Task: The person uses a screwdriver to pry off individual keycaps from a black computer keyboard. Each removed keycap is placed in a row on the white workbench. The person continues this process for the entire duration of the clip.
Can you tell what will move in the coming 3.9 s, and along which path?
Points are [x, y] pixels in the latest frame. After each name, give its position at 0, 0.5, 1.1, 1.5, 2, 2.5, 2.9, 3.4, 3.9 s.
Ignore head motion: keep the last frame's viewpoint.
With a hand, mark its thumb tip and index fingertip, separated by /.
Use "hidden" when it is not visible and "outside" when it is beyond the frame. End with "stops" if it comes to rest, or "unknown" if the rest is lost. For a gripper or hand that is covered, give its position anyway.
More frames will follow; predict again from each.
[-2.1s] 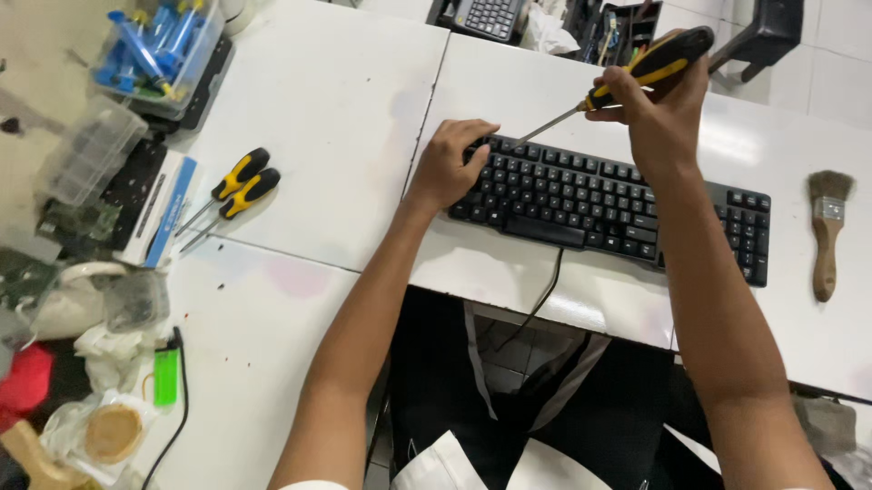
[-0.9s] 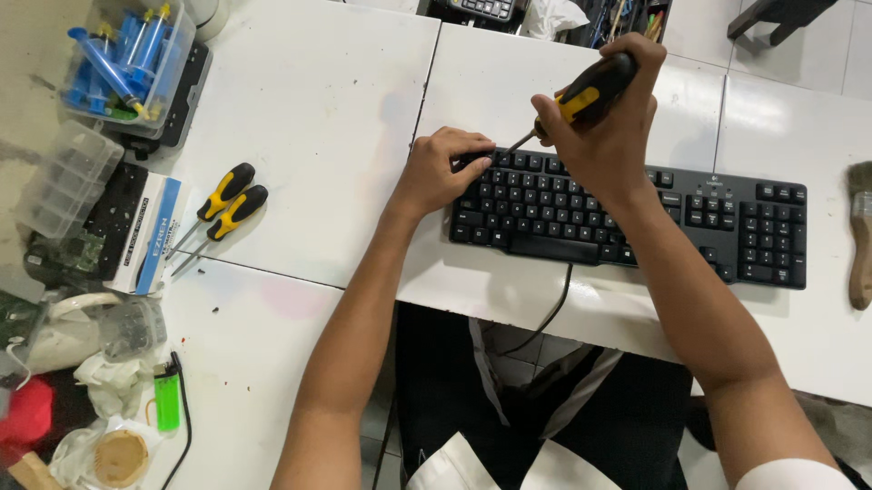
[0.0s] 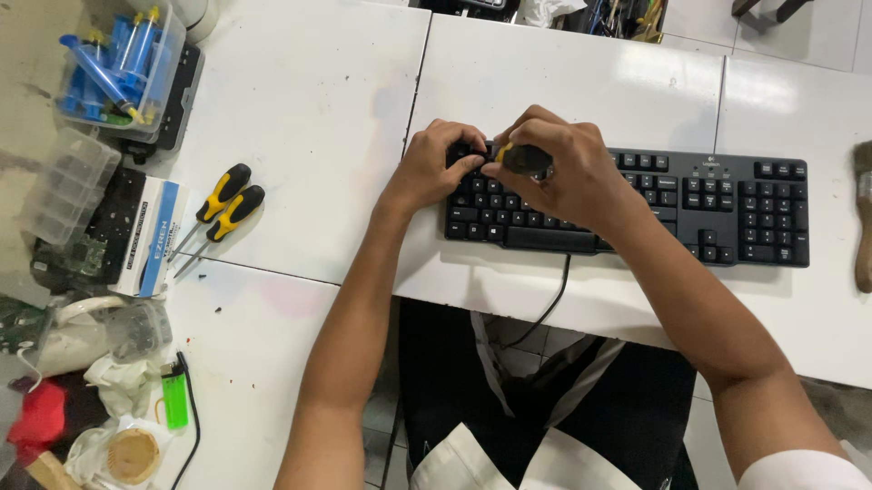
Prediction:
large black and yellow screwdriver: [515, 158] [585, 87] [586, 84] [589, 83] [591, 84] [618, 69] [631, 84] [628, 90] [635, 87]
black keycap: [477, 148] [408, 107] [394, 106] [392, 106] [381, 104] [390, 108] [393, 108] [392, 115] [454, 52]
left hand: [484, 158]/[485, 146] [417, 109]/[405, 92] [386, 103]/[393, 99] [378, 95]/[388, 88] [386, 100]/[386, 91] [395, 105]/[400, 102] [420, 115]/[399, 95] [416, 124]/[394, 100] [469, 73]/[453, 39]
right hand: [493, 165]/[509, 150] [556, 86]/[629, 35] [554, 84]/[624, 30] [558, 84]/[625, 30] [560, 86]/[628, 32] [628, 35]/[671, 14] [636, 54]/[677, 38] [640, 56]/[683, 32] [639, 58]/[687, 30]

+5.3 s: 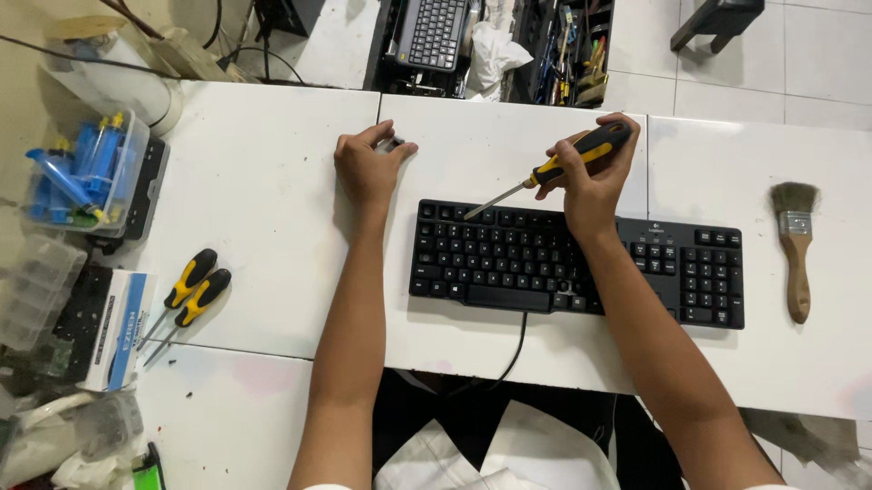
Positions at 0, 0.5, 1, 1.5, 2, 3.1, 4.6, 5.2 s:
large black and yellow screwdriver: [557, 166] [558, 167] [562, 167] [555, 181] [497, 244] [546, 178] [547, 175] [580, 169]
black keycap: [461, 214] [461, 214] [461, 214] [461, 214] [460, 221] [399, 190] [415, 144] [414, 144]
left hand: [414, 149]/[388, 123] [405, 153]/[393, 136] [390, 141]/[377, 132] [462, 221]/[460, 204] [459, 226]/[456, 221] [398, 183]/[395, 179] [416, 154]/[416, 136] [470, 207]/[465, 187]
right hand: [562, 141]/[601, 120] [563, 140]/[601, 117] [565, 144]/[610, 122] [538, 167]/[596, 138] [470, 242]/[492, 243] [529, 172]/[580, 139] [531, 169]/[581, 139] [570, 149]/[630, 122]

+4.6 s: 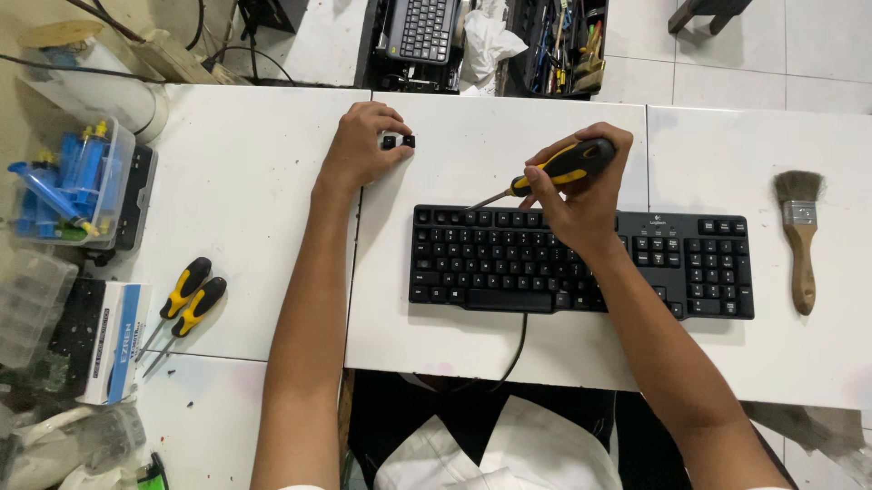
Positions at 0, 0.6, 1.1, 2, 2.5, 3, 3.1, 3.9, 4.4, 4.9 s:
large black and yellow screwdriver: [545, 174] [579, 167] [540, 200] [538, 200] [540, 197] [546, 191] stops
black keycap: [470, 218] [470, 218] [470, 218] [405, 199] [402, 197] [429, 142] stops
left hand: [410, 151]/[409, 134] [467, 206]/[461, 186] [470, 224]/[467, 214] [407, 191]/[408, 187] [402, 209]/[404, 184] [430, 150]/[428, 138] [426, 153]/[428, 142] [427, 150]/[430, 139] stops
right hand: [529, 167]/[579, 135] [568, 146]/[630, 117] [508, 197]/[564, 166] [508, 198]/[562, 167] [510, 197]/[565, 163] [521, 193]/[572, 164] [519, 198]/[570, 166] [521, 194]/[572, 160] stops

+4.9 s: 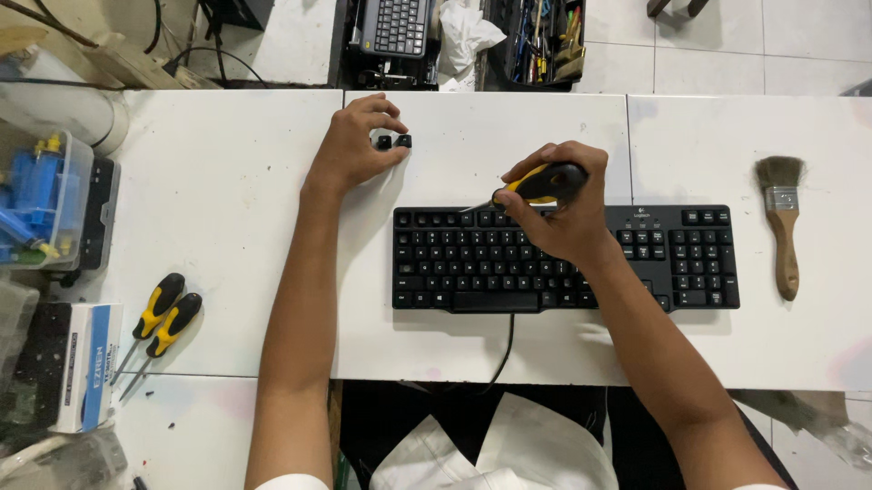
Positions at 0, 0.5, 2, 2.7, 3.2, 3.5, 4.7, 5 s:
large black and yellow screwdriver: [529, 186] [523, 190] [493, 244] [561, 171] [567, 172] [577, 172] [560, 172] [584, 168]
black keycap: [466, 219] [466, 219] [459, 223] [442, 195] [441, 189] [435, 159] [428, 143] [432, 145]
left hand: [403, 154]/[404, 134] [404, 151]/[404, 140] [475, 230]/[463, 214] [446, 193]/[444, 186] [439, 204]/[442, 173] [431, 167]/[436, 156] [425, 155]/[427, 139] [453, 158]/[449, 127]
right hand: [500, 188]/[550, 154] [500, 194]/[550, 161] [473, 243]/[481, 230] [534, 164]/[580, 130] [543, 162]/[588, 126] [551, 162]/[599, 127] [535, 168]/[581, 131] [560, 156]/[610, 122]

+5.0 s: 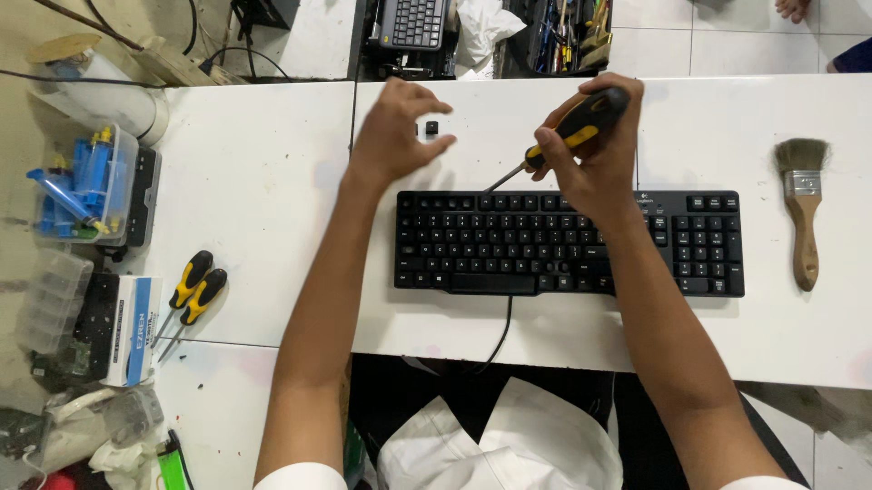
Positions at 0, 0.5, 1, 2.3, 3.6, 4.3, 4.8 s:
large black and yellow screwdriver: [561, 142] [556, 152] [527, 168] [597, 114] [600, 117] stops
black keycap: [485, 203] [485, 203] [485, 203] [479, 162] [470, 126] stops
left hand: [454, 140]/[450, 111] [488, 211]/[484, 194] [486, 211]/[482, 196] [487, 172]/[481, 150] [471, 140]/[471, 121] stops
right hand: [538, 131]/[584, 95] [526, 150]/[567, 111] [496, 169]/[532, 138] [581, 92]/[630, 72] [576, 102]/[628, 74] stops

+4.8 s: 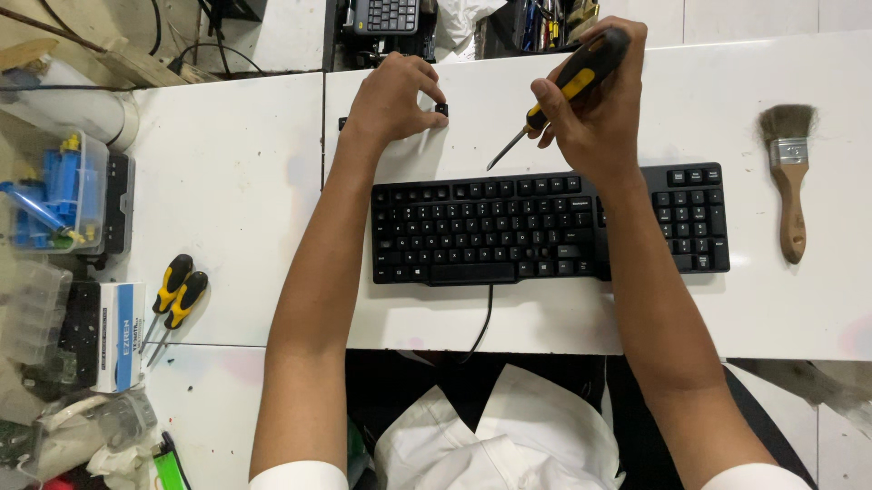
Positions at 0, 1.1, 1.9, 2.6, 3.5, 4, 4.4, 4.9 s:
large black and yellow screwdriver: [561, 95] [519, 134] [493, 239] [574, 154] [580, 105] [576, 109] stops
black keycap: [476, 189] [476, 189] [474, 191] [470, 181] [449, 160] [468, 103] stops
left hand: [444, 124]/[441, 106] [478, 197]/[476, 176] [477, 196]/[475, 183] [472, 185]/[466, 178] [447, 172]/[453, 157] [471, 117]/[471, 96] [465, 121]/[467, 101] [465, 124]/[464, 103]
right hand: [534, 80]/[583, 46] [480, 151]/[516, 97] [480, 263]/[475, 265] [561, 161]/[599, 121] [577, 86]/[606, 68] [572, 90]/[602, 74] stops

